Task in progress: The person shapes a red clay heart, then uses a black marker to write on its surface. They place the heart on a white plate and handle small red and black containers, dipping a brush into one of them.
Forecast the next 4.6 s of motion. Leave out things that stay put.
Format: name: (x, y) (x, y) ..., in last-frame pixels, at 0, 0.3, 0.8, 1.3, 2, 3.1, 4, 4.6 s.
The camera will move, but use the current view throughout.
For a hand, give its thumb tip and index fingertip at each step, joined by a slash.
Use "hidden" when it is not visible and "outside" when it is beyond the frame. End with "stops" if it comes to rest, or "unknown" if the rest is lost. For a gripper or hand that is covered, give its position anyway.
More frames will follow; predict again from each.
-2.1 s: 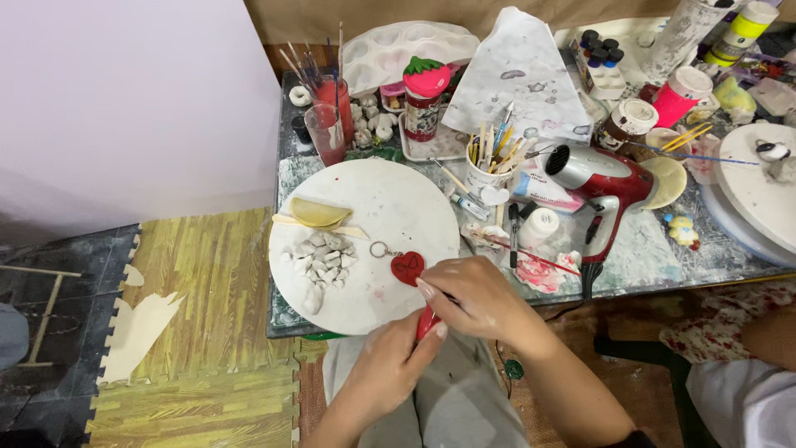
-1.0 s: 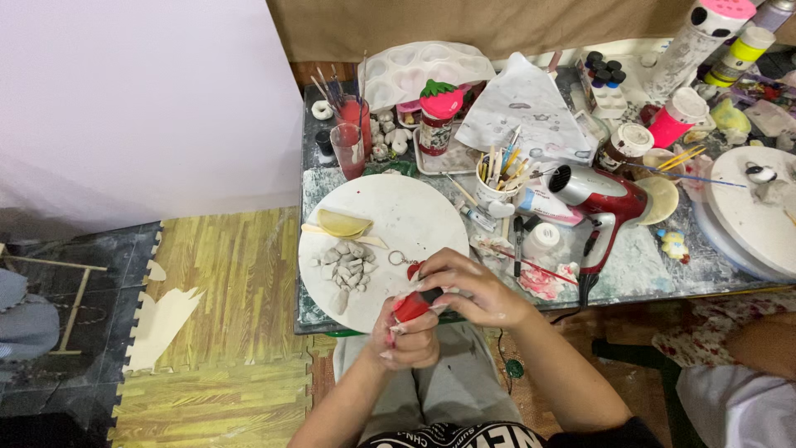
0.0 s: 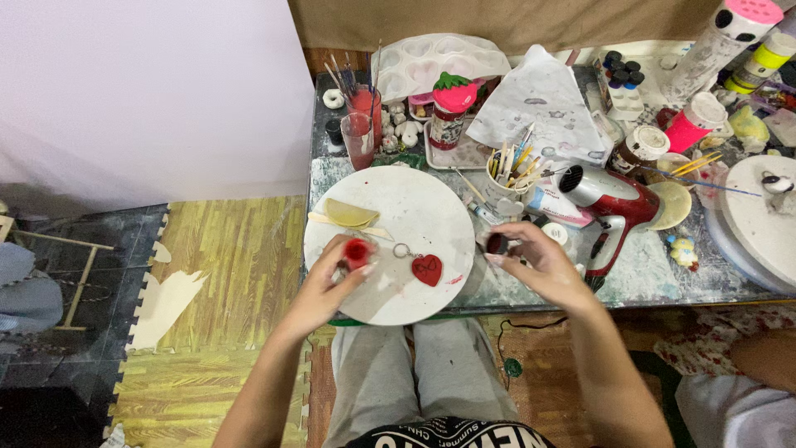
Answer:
small red paint bottle: (357, 254) (401, 227) (420, 217) (426, 218) stops
black bottle cap: (496, 244) (453, 227) (452, 237) stops
blue-handled paintbrush: (371, 109) (371, 109) (371, 109) (371, 109) (349, 92) (365, 110) (348, 91) (352, 115)
left hand: (365, 271)/(369, 252) (412, 239)/(406, 213) (421, 234)/(419, 184) (374, 203)/(359, 147) (370, 146)/(350, 125) stops
right hand: (497, 260)/(494, 231) (455, 242)/(460, 217) (470, 252)/(482, 225) (437, 203)/(444, 180) (356, 81)/(359, 80) (362, 103)/(373, 114) (347, 78)/(356, 81) (344, 97)/(359, 110)

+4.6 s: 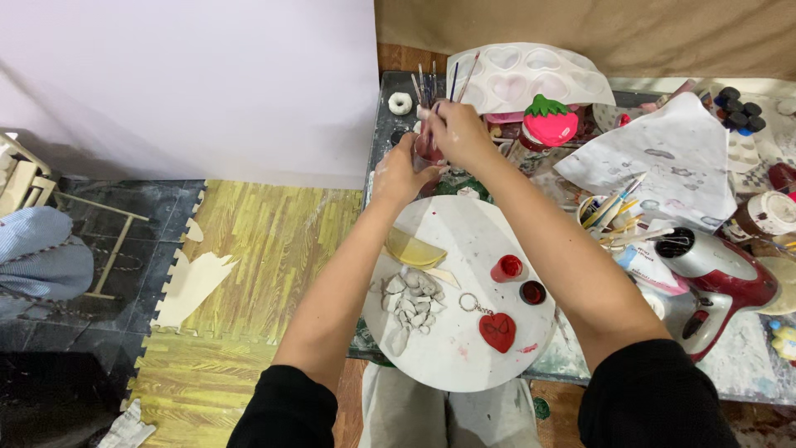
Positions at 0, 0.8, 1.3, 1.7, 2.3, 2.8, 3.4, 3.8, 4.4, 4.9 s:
blue-handled paintbrush: (432, 133) (448, 122) (554, 137) (613, 303) (603, 328) (608, 333) (598, 335) (589, 340) (590, 338) (613, 336)
clear plastic cup of reddish water: (427, 156) (430, 157) (427, 154) (444, 172) stops
left hand: (441, 172)/(418, 143) (443, 173)/(419, 143) (438, 169)/(410, 130) (485, 285)/(479, 242) (604, 375)/(560, 309) (583, 364)/(555, 311) (581, 364)/(553, 314) (584, 362)/(553, 312) (571, 362)/(556, 317) (564, 357)/(558, 316)
right hand: (424, 110)/(436, 125) (447, 108)/(456, 109) (566, 125)/(556, 132) (643, 309)/(633, 315) (637, 355)/(626, 350) (641, 357)/(625, 349) (628, 378)/(620, 365) (616, 366)/(609, 357) (618, 362)/(609, 351) (656, 349)/(640, 351)

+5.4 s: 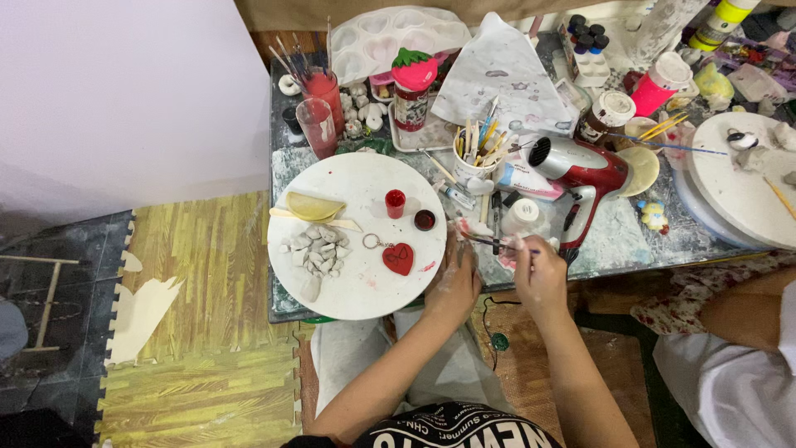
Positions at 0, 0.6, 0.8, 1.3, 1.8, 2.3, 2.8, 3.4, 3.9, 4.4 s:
small red paint bottle: (394, 203) (394, 203) (394, 203) (399, 207) (407, 228) (410, 231) (405, 233) (407, 233) (391, 219) (383, 201)
blue-handled paintbrush: (502, 244) (545, 239) (543, 239) (496, 223) (485, 258) (480, 253) (497, 236) (483, 242) (500, 231) (485, 239)
left hand: (476, 277)/(464, 243) (482, 309)/(486, 267) (400, 287)/(402, 250) (405, 222)/(386, 189) (411, 240)/(403, 213) (414, 241)/(406, 215) (405, 245)/(400, 215) (408, 243)/(401, 218) (394, 230)/(384, 206) (386, 214)/(380, 200)
right hand: (521, 241)/(516, 249) (588, 244)/(567, 244) (581, 244)/(574, 242) (524, 228)/(526, 227) (507, 261)/(508, 260) (495, 253)/(491, 253) (537, 227)/(532, 232) (508, 240)/(500, 241) (537, 232)/(532, 234) (488, 237)/(486, 234)

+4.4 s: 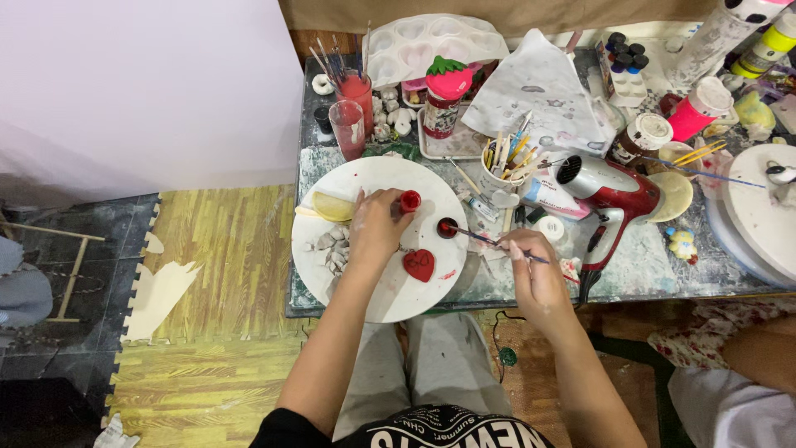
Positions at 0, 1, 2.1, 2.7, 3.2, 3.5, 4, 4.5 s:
blue-handled paintbrush: (510, 250) (500, 247) (483, 242) (482, 227) (502, 225) (507, 222) (518, 222) (544, 227)
clear plastic cup of reddish water: (348, 129) (348, 129) (348, 129) (348, 129) (348, 129) (348, 130) (336, 89) (391, 184)
left hand: (410, 216)/(404, 202) (452, 243)/(444, 195) (453, 251)/(446, 219) (452, 247)/(445, 214) (345, 150)/(312, 124) (364, 145)/(330, 120) (359, 110)/(336, 79) (400, 221)/(381, 160)
right hand: (514, 248)/(512, 245) (509, 257)/(508, 251) (499, 254)/(490, 240) (492, 230)/(488, 216) (510, 220)/(506, 198) (521, 219)/(516, 199) (536, 221)/(530, 201) (574, 220)/(583, 211)

